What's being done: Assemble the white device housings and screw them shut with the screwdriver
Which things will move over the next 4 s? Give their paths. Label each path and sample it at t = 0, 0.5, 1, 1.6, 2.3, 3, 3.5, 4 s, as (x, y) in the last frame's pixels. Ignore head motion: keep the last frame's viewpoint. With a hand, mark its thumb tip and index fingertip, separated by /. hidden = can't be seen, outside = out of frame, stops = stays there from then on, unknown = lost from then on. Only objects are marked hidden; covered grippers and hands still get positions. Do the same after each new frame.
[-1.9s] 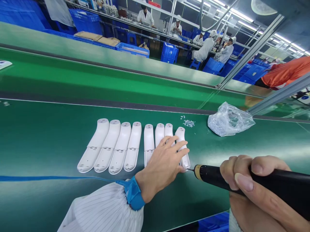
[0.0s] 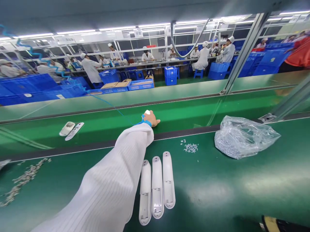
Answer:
black electric screwdriver: hidden (291, 188) (285, 185) (275, 212) (270, 214) (240, 218) (217, 207) (211, 202)
white device housing: (148, 114) (152, 113) (150, 125) stops
left hand: (159, 115)/(155, 112) (156, 116)/(151, 113) (175, 177)/(181, 174) (185, 189)/(190, 195) (185, 190)/(189, 196) (183, 208)/(175, 164) stops

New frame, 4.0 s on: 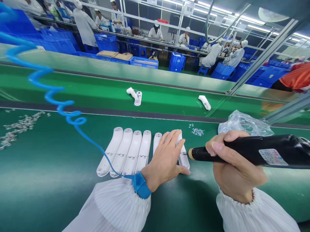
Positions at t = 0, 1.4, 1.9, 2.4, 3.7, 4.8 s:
black electric screwdriver: (249, 152) (284, 146) (261, 135) (297, 153) (272, 146) (251, 136)
open white housing with wired cover: (135, 96) hidden hidden (81, 151) stops
right hand: (219, 143)/(230, 142) (262, 133)/(271, 135) (251, 125)/(258, 127) (279, 141)/(287, 144) (262, 135)/(270, 138) (242, 126)/(249, 128)

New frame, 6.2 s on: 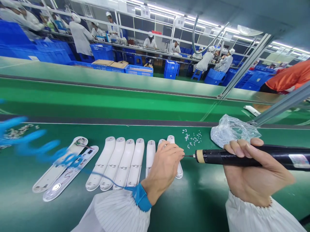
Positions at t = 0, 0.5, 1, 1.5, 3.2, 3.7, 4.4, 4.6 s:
black electric screwdriver: (254, 157) (252, 159) (254, 162) (248, 188) (261, 178) (280, 159) (256, 142) (270, 149)
white device housing: (176, 161) (176, 161) (176, 161) (176, 159) (173, 146) (181, 122) (179, 103) (179, 103)
left hand: (183, 155)/(187, 157) (185, 157)/(182, 162) (184, 162)/(184, 153) (178, 154)/(178, 142) (194, 158)/(180, 149) (173, 129)/(170, 123) (164, 111)/(163, 107) (176, 138)/(178, 139)
right hand: (249, 146)/(257, 148) (245, 148)/(254, 149) (249, 152)/(258, 153) (236, 181)/(250, 177) (276, 173)/(303, 172) (269, 149)/(279, 151) (246, 133)/(252, 135) (259, 138)/(266, 141)

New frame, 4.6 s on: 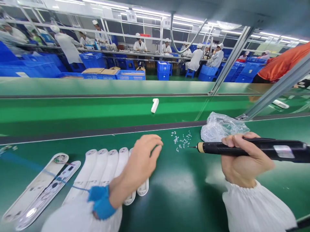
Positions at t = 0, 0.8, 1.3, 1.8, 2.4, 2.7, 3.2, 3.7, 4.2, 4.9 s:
black electric screwdriver: (252, 149) (231, 178) (230, 187) (207, 205) (188, 195) (170, 173) (228, 172) (235, 140) (246, 145) (236, 170)
white device housing: (143, 184) (143, 184) (140, 179) (147, 182) (144, 185) (143, 187) (143, 185) (150, 178) (140, 202) (140, 202)
left hand: (159, 145)/(163, 146) (168, 170)/(165, 177) (151, 151)/(155, 147) (154, 155)/(154, 148) (156, 157)/(156, 149) (156, 155)/(156, 149) (157, 155)/(157, 148) (157, 153)/(158, 146) (161, 157)/(164, 150) (171, 166)/(167, 171)
right hand: (241, 138)/(248, 140) (229, 163)/(240, 166) (228, 171)/(243, 175) (197, 191)/(210, 192) (170, 179)/(177, 177) (143, 169)/(153, 169) (210, 156)/(221, 157) (226, 130)/(233, 133) (233, 134)/(242, 137) (230, 155)/(240, 155)

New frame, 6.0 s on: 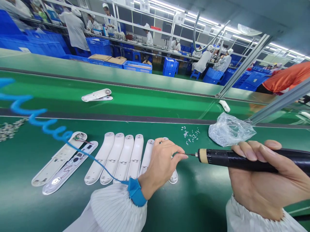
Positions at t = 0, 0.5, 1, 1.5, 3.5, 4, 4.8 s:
black electric screwdriver: (257, 159) (257, 163) (250, 200) (246, 196) hidden hidden (245, 171)
white device housing: (172, 174) (172, 174) (168, 170) (167, 169) (190, 99) stops
open white housing with wired cover: (97, 95) (97, 95) (97, 95) (97, 95) (153, 100) (141, 93) (158, 178)
left hand: (186, 154)/(186, 158) (188, 158)/(185, 147) (173, 149)/(175, 143) (173, 150)/(174, 142) (153, 100)/(149, 98) (136, 94)/(141, 99) (151, 157)/(155, 161)
right hand: (262, 148)/(271, 151) (264, 153)/(276, 155) (235, 200)/(259, 198) (222, 191)/(236, 191) unknown

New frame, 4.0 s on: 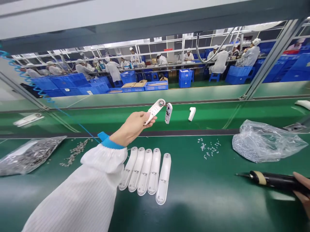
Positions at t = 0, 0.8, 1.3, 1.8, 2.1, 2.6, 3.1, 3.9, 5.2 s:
open white housing with wired cover: (155, 112) (164, 181) (179, 149) (186, 154) (185, 150) (176, 147) (178, 146) (179, 151) (173, 153)
left hand: (150, 114)/(155, 118) (164, 170)/(169, 173) (176, 160)/(179, 157) (186, 161)/(180, 151) (181, 160)/(180, 148) (174, 154)/(176, 145) (178, 156)/(178, 141) (185, 157)/(188, 155) (179, 151)/(180, 162)

